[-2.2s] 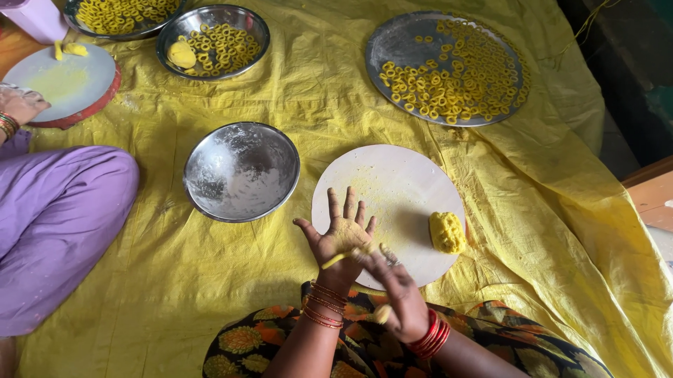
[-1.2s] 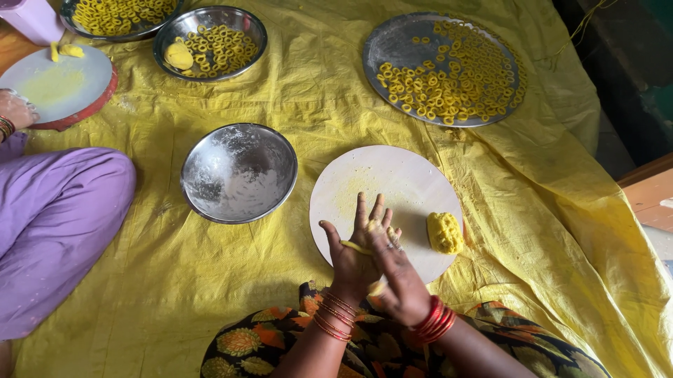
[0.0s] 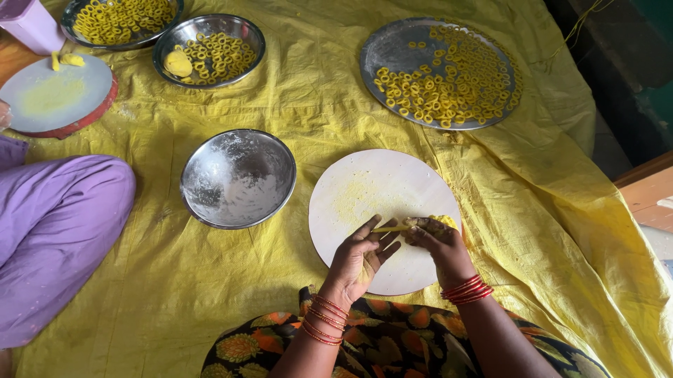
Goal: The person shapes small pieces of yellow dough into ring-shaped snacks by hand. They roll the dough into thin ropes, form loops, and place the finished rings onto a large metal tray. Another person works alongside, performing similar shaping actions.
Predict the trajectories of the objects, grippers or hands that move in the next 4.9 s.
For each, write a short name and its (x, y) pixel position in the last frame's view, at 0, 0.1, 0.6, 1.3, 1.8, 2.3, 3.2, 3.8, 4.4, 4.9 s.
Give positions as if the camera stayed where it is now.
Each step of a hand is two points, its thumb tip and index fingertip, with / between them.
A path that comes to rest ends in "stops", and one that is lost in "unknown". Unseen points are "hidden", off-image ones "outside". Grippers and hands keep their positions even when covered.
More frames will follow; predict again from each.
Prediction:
small yellow dough piece (rope/ring): (391, 229) (391, 227) (394, 229) (397, 238) (396, 242) stops
left hand: (376, 240)/(382, 216) (375, 234)/(379, 212) (376, 226)/(381, 219) (388, 234)/(393, 231) (388, 239)/(391, 235) (390, 239)/(393, 239) (385, 232)/(385, 238) (391, 240)/(391, 237) (387, 236)/(390, 236) (385, 234)/(385, 232)
right hand: (417, 231)/(410, 223) (417, 232)/(410, 228) (415, 234)/(411, 219) (409, 236)/(408, 223) (402, 244)/(400, 232) (402, 244)/(401, 234) (400, 247)/(399, 233) (400, 245)/(398, 234) (403, 243)/(401, 226) (404, 238)/(401, 229)

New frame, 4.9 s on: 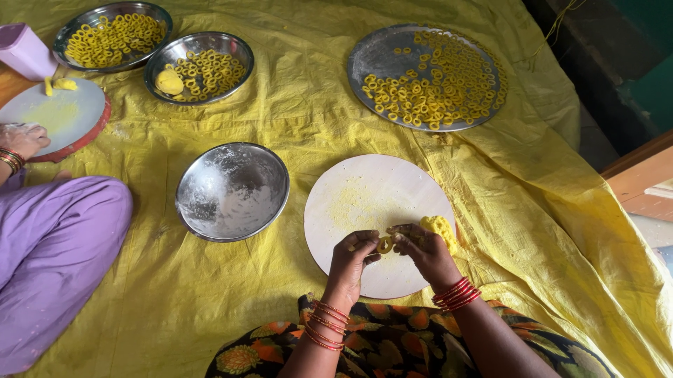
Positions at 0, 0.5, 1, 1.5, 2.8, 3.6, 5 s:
left hand: (377, 237)/(377, 236) (374, 232)/(375, 231) (352, 224)/(356, 216) (353, 223)/(356, 217) (358, 230)/(361, 223) (356, 232)/(359, 225) (479, 376)/(487, 333)
right hand: (397, 240)/(394, 232) (397, 242)/(394, 232) (390, 283)/(385, 282) (470, 113)/(470, 99) (428, 249)/(451, 241) (459, 243)/(466, 237) (462, 215)/(464, 210)

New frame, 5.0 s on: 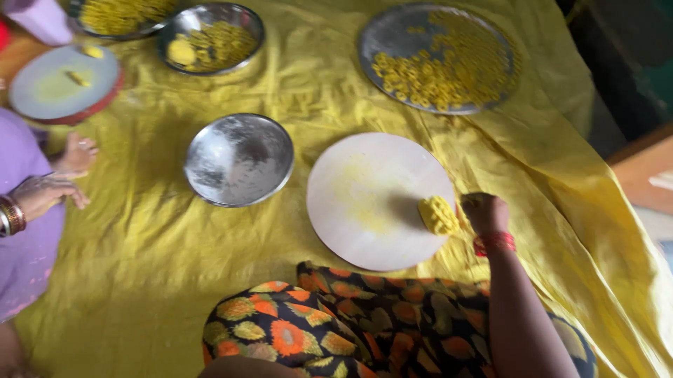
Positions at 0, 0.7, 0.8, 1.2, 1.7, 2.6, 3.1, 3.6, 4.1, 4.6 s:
small yellow dough piece (rope/ring): hidden (407, 204) (392, 211) (347, 242) (349, 242) (352, 243) (383, 223) (371, 222) (359, 221) (362, 222)
left hand: (455, 319)/(464, 280) (371, 221)/(369, 196) (338, 205)/(349, 188) (315, 207)/(339, 185) (358, 229)/(381, 204) (301, 212)/(345, 185) (375, 221)/(376, 210) (384, 228)/(383, 222) (358, 208)/(368, 208) (341, 202)/(370, 202)
right hand: (463, 198)/(466, 194) (420, 218)/(413, 194) (402, 227)/(394, 203) (355, 288)/(354, 251) (389, 227)/(396, 197) (372, 249)/(373, 226) (391, 231)/(391, 219) (397, 221)/(399, 216) (459, 197)/(456, 195) (444, 205)/(441, 201)

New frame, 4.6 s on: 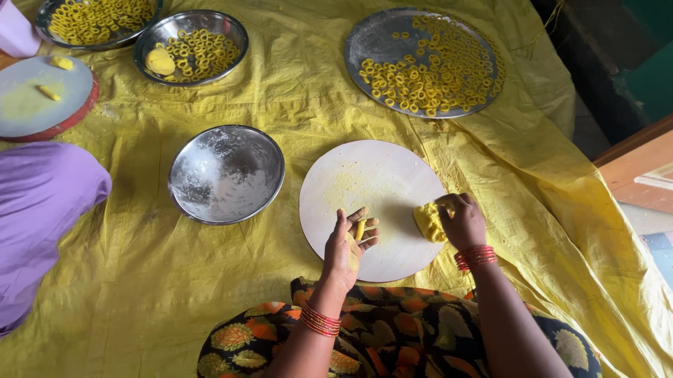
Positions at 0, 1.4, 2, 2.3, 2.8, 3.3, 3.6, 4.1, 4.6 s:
small yellow dough piece (rope/ring): (360, 230) (365, 283) (347, 260) (338, 250) (334, 257) (347, 258) (338, 257) (346, 254) (355, 244)
left hand: (338, 211)/(366, 210) (321, 233)/(353, 208) (306, 232)/(344, 208) (282, 223)/(323, 187) (286, 231)/(321, 194) (309, 230)/(341, 196) (297, 228)/(329, 196) (307, 232)/(343, 200) (316, 234)/(359, 207)
right hand: (439, 208)/(437, 204) (365, 277)/(367, 232) (359, 300)/(351, 249) (379, 305)/(372, 246) (354, 334)/(344, 271) (354, 303)/(358, 237) (352, 315)/(350, 251) (351, 296)/(356, 231) (357, 273)/(368, 215)

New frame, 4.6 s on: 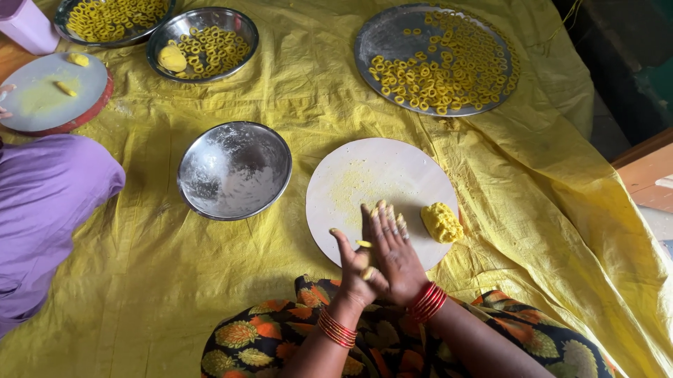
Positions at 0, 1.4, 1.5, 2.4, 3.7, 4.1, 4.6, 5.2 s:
small yellow dough piece (rope/ring): (364, 244) (355, 245) (344, 253) (333, 264) (344, 247) (364, 239) (411, 224) (392, 229)
left hand: (325, 233)/(368, 207) (325, 225)/(358, 196) (308, 223)/(343, 190) (292, 225)/(328, 186) (313, 222)/(350, 193) (313, 223)/(361, 197) (381, 236)/(379, 221) (383, 229)/(395, 231)
right hand: (365, 273)/(377, 215) (364, 291)/(367, 231) (365, 315)/(354, 257) (365, 335)/(356, 268) (365, 312)/(361, 252) (385, 248)/(385, 228) (412, 228)/(412, 217) (409, 236)/(404, 226)

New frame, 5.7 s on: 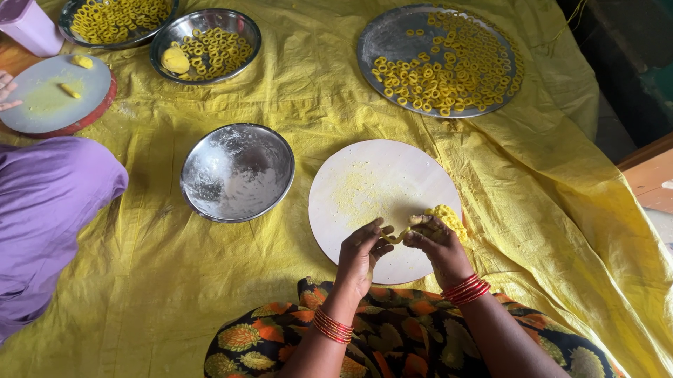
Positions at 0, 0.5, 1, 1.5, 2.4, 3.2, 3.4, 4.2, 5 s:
left hand: (378, 228)/(382, 219) (383, 232)/(380, 220) (387, 235)/(388, 226) (392, 240)/(395, 238) (391, 242)/(394, 248) (394, 243)/(396, 244) (390, 242)/(395, 243) (392, 240)/(391, 238) (384, 229)/(389, 231)
right hand: (414, 234)/(412, 221) (413, 234)/(412, 221) (405, 241)/(405, 230) (402, 244)/(406, 229) (399, 243)/(398, 235) (402, 245)/(401, 235) (402, 244)/(400, 234) (402, 245)/(400, 234) (409, 235)/(403, 220)

